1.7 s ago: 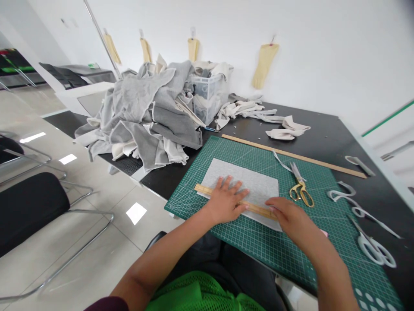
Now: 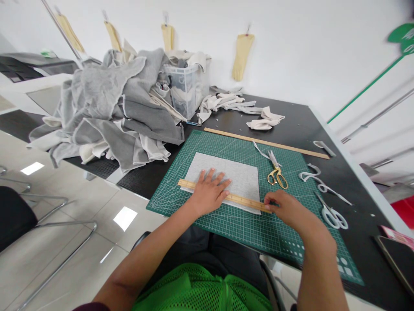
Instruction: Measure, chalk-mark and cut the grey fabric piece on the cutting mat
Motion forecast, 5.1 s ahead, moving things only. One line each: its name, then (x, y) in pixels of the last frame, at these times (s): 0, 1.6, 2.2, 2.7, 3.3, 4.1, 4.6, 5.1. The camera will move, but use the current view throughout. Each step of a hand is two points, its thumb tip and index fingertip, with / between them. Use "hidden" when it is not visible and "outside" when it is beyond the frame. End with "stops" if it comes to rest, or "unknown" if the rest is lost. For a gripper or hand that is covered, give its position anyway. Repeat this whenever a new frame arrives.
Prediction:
right hand: (268, 206)/(266, 208) (268, 206)/(266, 207) (268, 207)/(266, 208) (236, 195)/(231, 196) (234, 197)/(226, 195) (235, 199)/(227, 196) stops

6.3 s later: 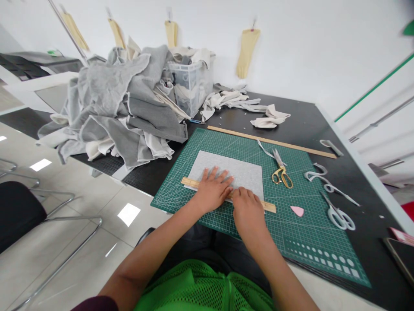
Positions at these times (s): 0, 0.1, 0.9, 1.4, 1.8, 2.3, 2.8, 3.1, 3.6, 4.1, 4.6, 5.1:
right hand: (239, 199)/(234, 197) (238, 199)/(234, 197) (238, 198)/(234, 195) (238, 198)/(234, 196) (239, 197)/(235, 195) (241, 198)/(234, 192) (238, 199)/(232, 193) (232, 198)/(230, 193) (233, 198)/(230, 197) (240, 198)/(233, 200) (250, 199)/(243, 198) (295, 211)/(299, 208)

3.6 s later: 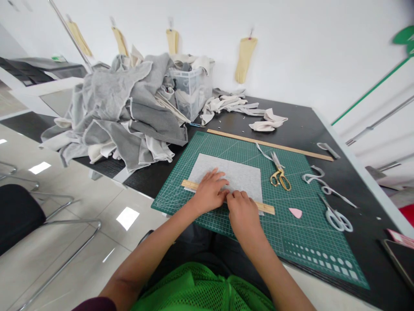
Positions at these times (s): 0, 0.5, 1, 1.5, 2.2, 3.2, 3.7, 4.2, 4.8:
pink tailor's chalk: (296, 213) (296, 213) (296, 213) (296, 212) (258, 190) (265, 201) (265, 201) (264, 202) (280, 193)
left hand: (225, 191)/(229, 186) (224, 193)/(228, 197) (226, 194)/(228, 196) (226, 196)/(226, 199) (226, 195)/(231, 196) stops
right hand: (232, 200)/(229, 199) (239, 200)/(232, 202) (249, 201)/(242, 200) (294, 213)/(298, 210) (260, 191)/(252, 190) (256, 209)/(257, 205) (256, 208)/(256, 205) (257, 208)/(256, 205) (272, 194)/(269, 187)

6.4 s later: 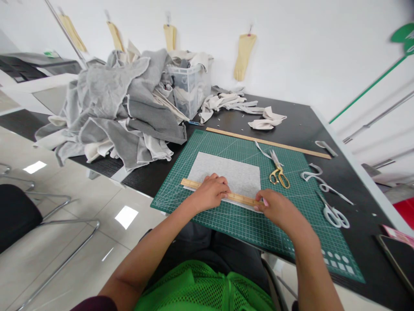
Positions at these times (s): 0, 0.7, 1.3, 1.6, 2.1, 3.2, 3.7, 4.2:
pink tailor's chalk: (264, 202) (261, 201) (233, 198) (229, 200) (229, 201) (227, 199) hidden hidden
right hand: (258, 206)/(256, 203) (257, 205)/(256, 204) (238, 199)/(234, 201) (235, 201)/(232, 204) (231, 203)/(226, 201) (232, 204)/(226, 202) (248, 211)/(242, 210) (271, 217)/(262, 218)

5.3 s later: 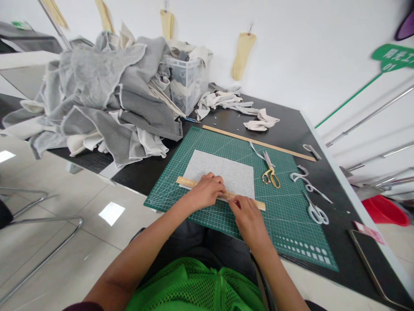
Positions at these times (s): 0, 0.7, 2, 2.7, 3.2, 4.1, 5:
pink tailor's chalk: (223, 199) (236, 198) (222, 188) (222, 195) hidden hidden (183, 186)
left hand: (221, 192)/(225, 196) (221, 191)/(226, 195) (223, 189)/(224, 192) (219, 199)/(223, 200) (216, 200)/(218, 201) (186, 189)/(191, 191) (182, 185)/(184, 186)
right hand: (236, 207)/(227, 202) (244, 200)/(238, 200) (230, 194)/(224, 195) (232, 194)/(224, 195) (232, 194)/(223, 196) (228, 193)/(222, 195) (228, 193)/(222, 195)

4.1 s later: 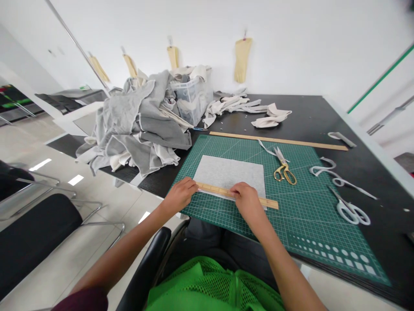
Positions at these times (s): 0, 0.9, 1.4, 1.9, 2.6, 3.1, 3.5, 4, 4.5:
pink tailor's chalk: hidden (191, 188) (202, 191) (222, 197) (199, 188) (184, 183) (223, 177) (248, 185) (279, 191)
left hand: (193, 190)/(199, 192) (190, 187)/(193, 188) (202, 191)/(203, 191) (222, 197)/(220, 197) (206, 192)/(208, 193) (183, 182)/(183, 183) (224, 179)/(226, 176) (232, 193)/(235, 182) (232, 196)/(231, 190)
right hand: (235, 192)/(228, 195) (235, 192)/(228, 195) (235, 192)/(229, 194) (236, 193)/(229, 195) (236, 193)/(229, 195) (235, 192)/(229, 195) (228, 191)/(227, 179) (252, 180)/(251, 186) (286, 186)/(284, 193)

